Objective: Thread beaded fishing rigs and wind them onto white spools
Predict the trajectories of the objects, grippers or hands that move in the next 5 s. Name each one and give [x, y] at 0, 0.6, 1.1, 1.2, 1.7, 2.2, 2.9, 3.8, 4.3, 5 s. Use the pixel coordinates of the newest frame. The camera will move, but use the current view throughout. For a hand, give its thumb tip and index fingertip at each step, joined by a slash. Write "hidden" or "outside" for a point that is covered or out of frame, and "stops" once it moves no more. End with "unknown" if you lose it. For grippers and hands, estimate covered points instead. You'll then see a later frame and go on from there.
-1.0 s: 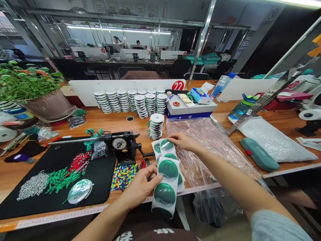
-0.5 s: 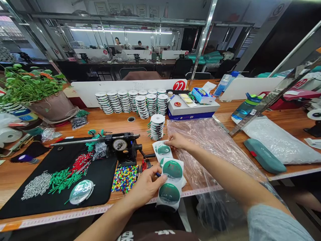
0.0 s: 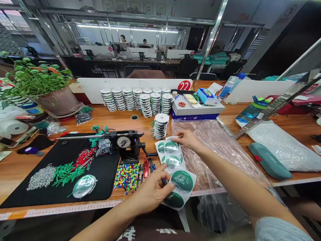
white strip of green round labels: [179, 189] [179, 187] [180, 184] [180, 184] [181, 182] [181, 182] [181, 182] hidden hidden hidden
white strip of green round labels: [173, 154] [189, 137] [145, 188] [147, 185] [166, 183] [164, 170] [171, 161] stops
round green sticker: [171, 147] [193, 126] [148, 158] [149, 158] [169, 167] [162, 157] [196, 160] [197, 165] [176, 181] [174, 184]
white spool: [161, 118] [161, 118] [161, 118] [161, 118] [161, 118] [161, 118] [161, 118] [183, 166] [174, 182] [173, 185]
left hand: [177, 185]/[173, 187] [176, 186]/[174, 185] [146, 166]/[144, 169] [148, 166]/[144, 169] [167, 159]/[163, 161] [161, 150]/[156, 160] [168, 142]/[170, 141] [188, 178]/[184, 152] [179, 200]/[174, 167] [177, 203]/[176, 171]
right hand: [170, 140]/[175, 139] [193, 123]/[194, 123] unknown

